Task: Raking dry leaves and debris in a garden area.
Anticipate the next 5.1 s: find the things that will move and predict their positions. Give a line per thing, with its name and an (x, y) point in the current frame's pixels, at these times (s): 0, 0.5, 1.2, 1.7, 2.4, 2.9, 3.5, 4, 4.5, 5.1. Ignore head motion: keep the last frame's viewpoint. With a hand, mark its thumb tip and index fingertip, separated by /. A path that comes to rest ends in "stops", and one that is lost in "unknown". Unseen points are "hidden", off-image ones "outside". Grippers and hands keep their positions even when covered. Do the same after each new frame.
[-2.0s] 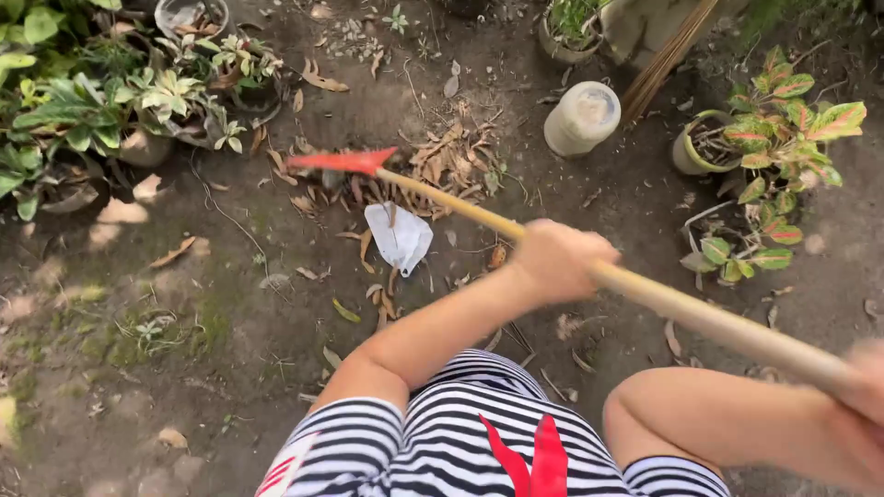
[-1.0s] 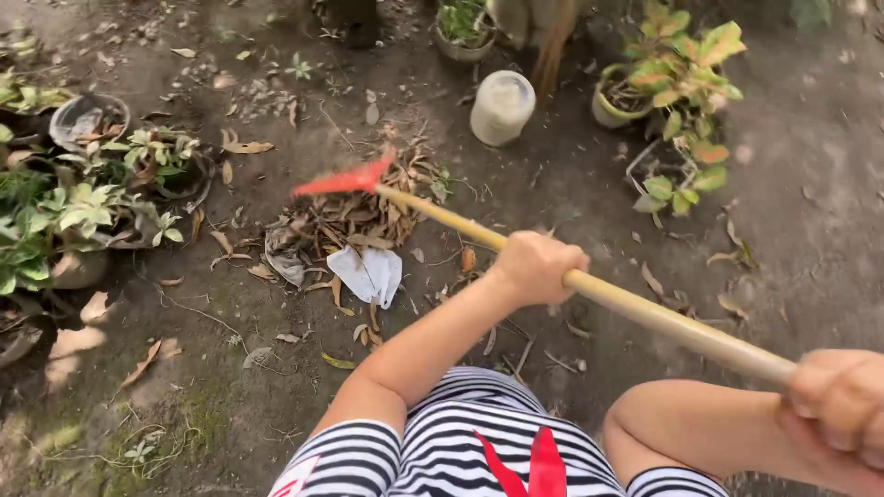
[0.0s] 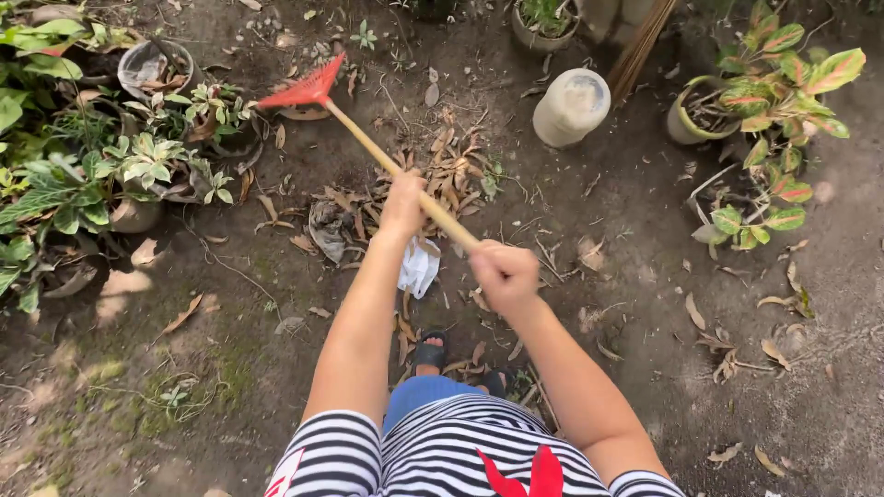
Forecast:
red rake with wooden handle: (387, 163) (525, 259) (549, 234) (622, 274) (522, 189) (504, 117) (522, 152) (584, 202) (622, 250) (660, 410)
crumpled white sheet: (418, 268) (418, 268) (418, 268) (418, 268) (418, 268) (418, 268) (418, 268) (418, 268) (418, 268) (622, 393)
small pile of dry brown leaves: (421, 186) (432, 215) (418, 212) (418, 212) (418, 212) (418, 212) (418, 212) (418, 212) (418, 212) (574, 317)
left hand: (417, 203)/(422, 180) (616, 309)/(580, 306) (594, 290)/(575, 287) (649, 334)/(647, 326) (566, 221)/(550, 220) (503, 83)/(497, 96) (543, 156)/(544, 162) (721, 248)/(714, 265) (785, 314)/(778, 334) outside
right hand: (476, 260)/(482, 274) outside (747, 407)/(736, 441) outside (684, 328)/(697, 306) (592, 198)/(573, 196) (508, 166)/(500, 176) (517, 204)/(519, 203) (537, 236)/(544, 230) (551, 361)/(553, 356)

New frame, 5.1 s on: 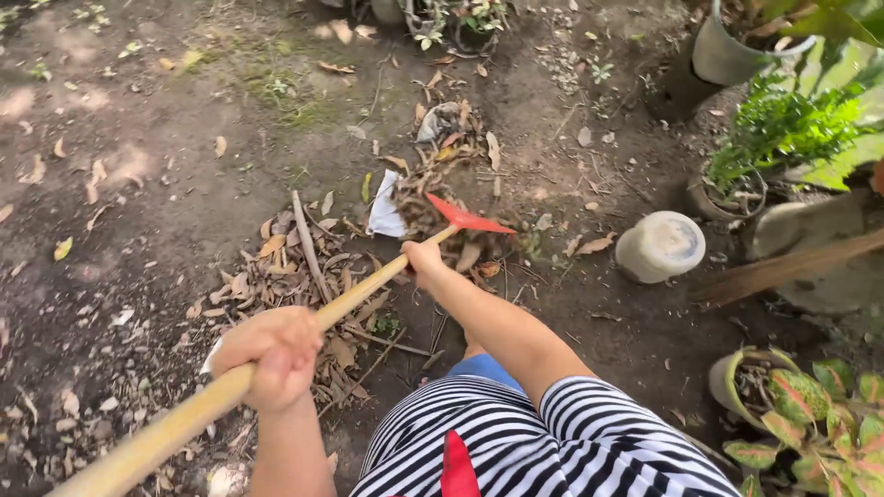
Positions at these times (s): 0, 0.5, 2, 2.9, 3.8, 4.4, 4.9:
red rake with wooden handle: (391, 269) (437, 199) (340, 359) (483, 349) (374, 396) (413, 304) (406, 302)
crumpled white sheet: (387, 207) (387, 195) (350, 260) (370, 268) stops
crumpled gray plastic scrap: (439, 123) (439, 123) (373, 244) hidden hidden hidden hidden
small pile of dry brown leaves: (442, 207) (441, 207) (418, 304) (426, 348) (439, 308) (412, 279) (471, 274)
left hand: (283, 341)/(281, 356) (384, 266)/(380, 280) outside (422, 417)/(420, 432) outside (319, 388)/(324, 394) (310, 397)/(313, 410)
right hand: (403, 245)/(408, 248) (450, 173)/(455, 173) (342, 313)/(355, 318) (494, 300)/(498, 316) (375, 346)/(385, 357) (426, 265)/(431, 274) (405, 269)/(416, 285)

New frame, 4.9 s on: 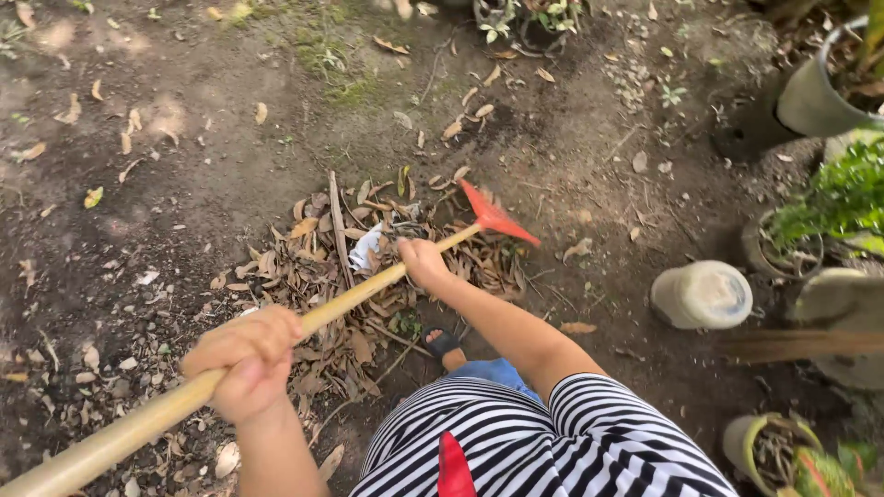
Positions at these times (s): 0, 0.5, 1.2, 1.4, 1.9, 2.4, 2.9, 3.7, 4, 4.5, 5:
red rake with wooden handle: (391, 275) (453, 174) (417, 212) (377, 247) (428, 234) (502, 225) (443, 245) (330, 365) (404, 322) (418, 326) (308, 345)
small pile of dry brown leaves: (463, 255) (468, 242) (468, 242) (468, 242) (468, 242) (468, 242) (468, 242) (431, 323) (411, 280) (411, 280) (385, 277)
left hand: (260, 356)/(262, 370) (444, 218)/(445, 209) (387, 270)/(390, 262) (308, 327)/(310, 316) (378, 330)/(380, 334) (491, 272)/(487, 269) (390, 321)/(391, 317) outside outside (308, 351)/(316, 377) (100, 416)/(132, 442)
right hand: (402, 242)/(411, 260) (463, 141)/(468, 142) (418, 197)/(419, 196) (380, 228)/(385, 234) (430, 207)/(435, 209) (497, 194)/(489, 199) (448, 213)/(445, 211) (347, 309)/(353, 304) (426, 283)/(425, 276) (434, 299)/(439, 299) (337, 311)/(339, 300)

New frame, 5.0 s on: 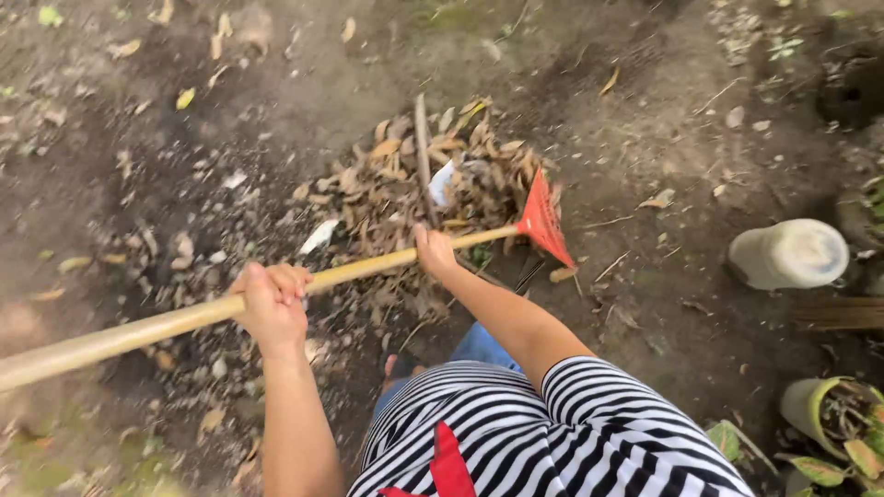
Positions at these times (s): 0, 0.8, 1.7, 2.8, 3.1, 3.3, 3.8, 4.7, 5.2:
red rake with wooden handle: (403, 257) (289, 299) (597, 257) (742, 303) (856, 487) outside outside outside outside
small pile of dry brown leaves: (490, 186) (466, 174) (546, 157) hidden hidden hidden hidden hidden hidden
large pile of dry brown leaves: (394, 200) (416, 188) (506, 155) (506, 155) (506, 155) hidden hidden hidden hidden
thick curved stick: (423, 157) (446, 130) (526, 107) hidden hidden hidden hidden hidden hidden
left hand: (250, 268)/(271, 298) outside (527, 222)/(525, 236) (737, 146)/(703, 168) outside outside outside unknown
right hand: (420, 240)/(420, 232) (289, 259)/(321, 285) (612, 241)/(601, 260) (731, 310)/(702, 315) outside/(815, 489) outside outside outside outside

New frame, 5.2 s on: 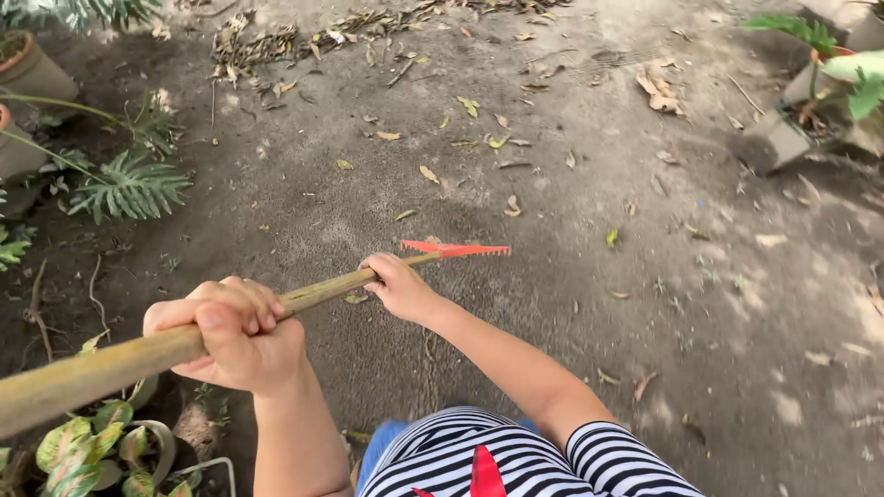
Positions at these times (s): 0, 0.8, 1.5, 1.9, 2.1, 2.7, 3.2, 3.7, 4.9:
red rake with wooden handle: (356, 279) (304, 164) (189, 152) (160, 110) (164, 94) (164, 18) outside outside outside
left hand: (200, 314)/(208, 318) (186, 106)/(185, 126) (15, 98)/(21, 115) outside outside outside outside outside outside
right hand: (365, 286)/(364, 274) (333, 199)/(334, 188) (235, 188)/(234, 177) (211, 153)/(208, 140) (212, 139)/(212, 126) (214, 78)/(212, 65) (199, 40)/(193, 28) (210, 10)/(204, 5) outside

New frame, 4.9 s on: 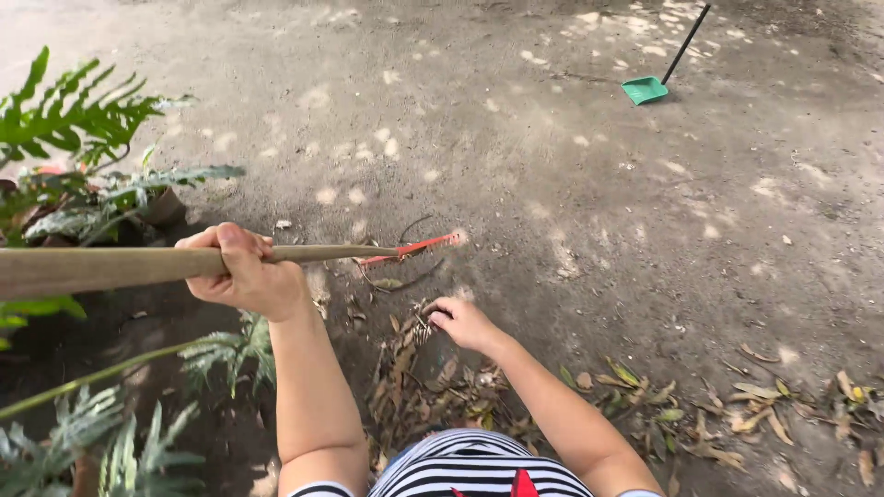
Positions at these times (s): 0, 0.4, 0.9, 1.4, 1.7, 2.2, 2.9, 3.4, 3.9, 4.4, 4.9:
red rake with wooden handle: (318, 253) (314, 188) (383, 245) (380, 287) (366, 323) (365, 358) (357, 326) (378, 329) (363, 359) (349, 373) (261, 367)
strip of mixed leaves and twigs: (622, 400) (622, 400) (622, 400) (622, 400) (622, 400) (622, 400) (622, 400) (622, 400) (498, 332) (428, 319) (431, 360)
left hand: (216, 224)/(227, 241) (268, 170)/(268, 184) (389, 251)/(396, 259) (420, 308)/(412, 305) (416, 336)/(401, 337) (432, 349)/(414, 364) (406, 337)/(398, 338) (422, 348)/(419, 343) (432, 372)/(417, 372) (447, 369)/(434, 374) (348, 373)/(339, 374)
right hand: (432, 317)/(427, 312) (447, 310)/(439, 305) (398, 296)/(406, 246) (450, 310)/(426, 351) (451, 351)/(427, 398) (463, 415)/(462, 434) (455, 364)/(434, 400) (491, 370)/(468, 415) (495, 405)/(471, 460) outside (394, 430)/(394, 454)

